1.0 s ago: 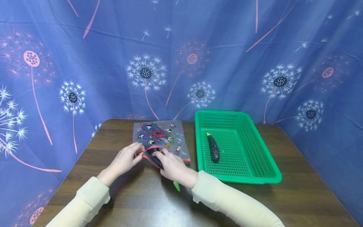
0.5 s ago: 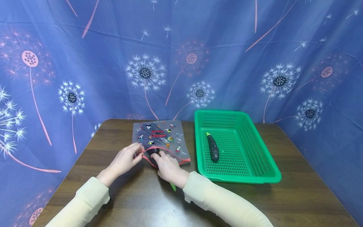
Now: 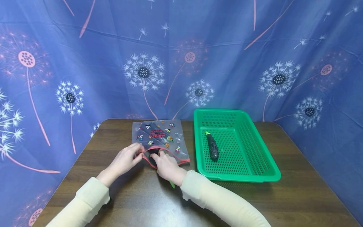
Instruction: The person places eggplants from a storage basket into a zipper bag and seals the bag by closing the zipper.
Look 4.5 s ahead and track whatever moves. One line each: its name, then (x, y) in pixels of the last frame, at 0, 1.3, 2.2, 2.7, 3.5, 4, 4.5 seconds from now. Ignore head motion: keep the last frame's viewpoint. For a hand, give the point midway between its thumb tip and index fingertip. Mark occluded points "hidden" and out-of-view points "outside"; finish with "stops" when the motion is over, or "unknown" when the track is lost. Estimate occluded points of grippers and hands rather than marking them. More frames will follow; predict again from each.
dark eggplant with green stem: (156, 161) (160, 165) (155, 158) (153, 156) (155, 158) (155, 157) (151, 153)
right hand: (157, 163) (170, 180) (163, 171) (159, 166) (164, 170) (163, 165) (159, 161)

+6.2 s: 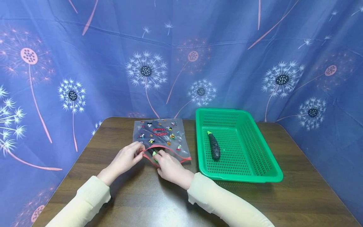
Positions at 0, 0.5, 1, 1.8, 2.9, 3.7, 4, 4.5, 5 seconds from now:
right hand: (159, 165) (162, 169) (171, 163) (199, 141) (213, 134) (216, 141) (215, 141) (215, 141) (217, 137)

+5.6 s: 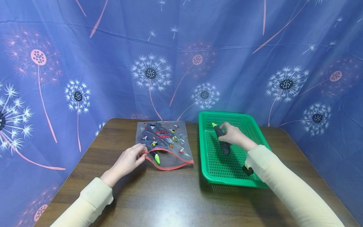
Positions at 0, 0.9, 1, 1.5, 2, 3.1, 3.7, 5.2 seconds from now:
dark eggplant with green stem: (222, 139) (215, 133) (215, 133) (205, 130) (195, 137) (176, 161) (167, 166) (159, 162)
right hand: (224, 134) (219, 128) (218, 127) (208, 125) (196, 133) (177, 162) (169, 170) (160, 165)

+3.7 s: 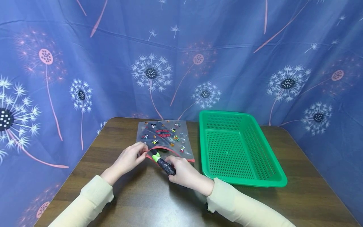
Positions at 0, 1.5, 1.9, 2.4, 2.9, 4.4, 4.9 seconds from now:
dark eggplant with green stem: (167, 168) (160, 162) (162, 165) (162, 165) (157, 161) (153, 154) (152, 153)
right hand: (170, 170) (161, 165) (168, 170) (169, 171) (164, 166) (165, 164) (162, 161)

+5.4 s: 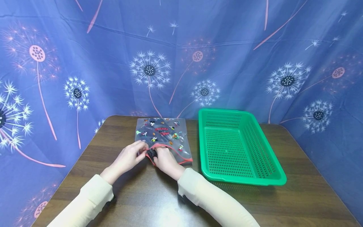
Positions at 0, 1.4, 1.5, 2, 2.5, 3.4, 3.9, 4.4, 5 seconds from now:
left hand: (148, 152) (147, 155) (146, 157) (143, 163) (135, 166) (134, 162) (133, 162) (133, 162) (130, 160)
right hand: (157, 156) (159, 165) (158, 165) (153, 161) (146, 159) (137, 162) (137, 161) (140, 161) (150, 161)

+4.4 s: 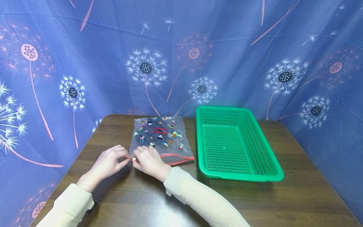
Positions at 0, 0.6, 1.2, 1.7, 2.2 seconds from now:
left hand: (131, 161) (127, 159) (125, 157) (123, 157) (122, 157)
right hand: (138, 160) (147, 160) (156, 160) (162, 160) (170, 160)

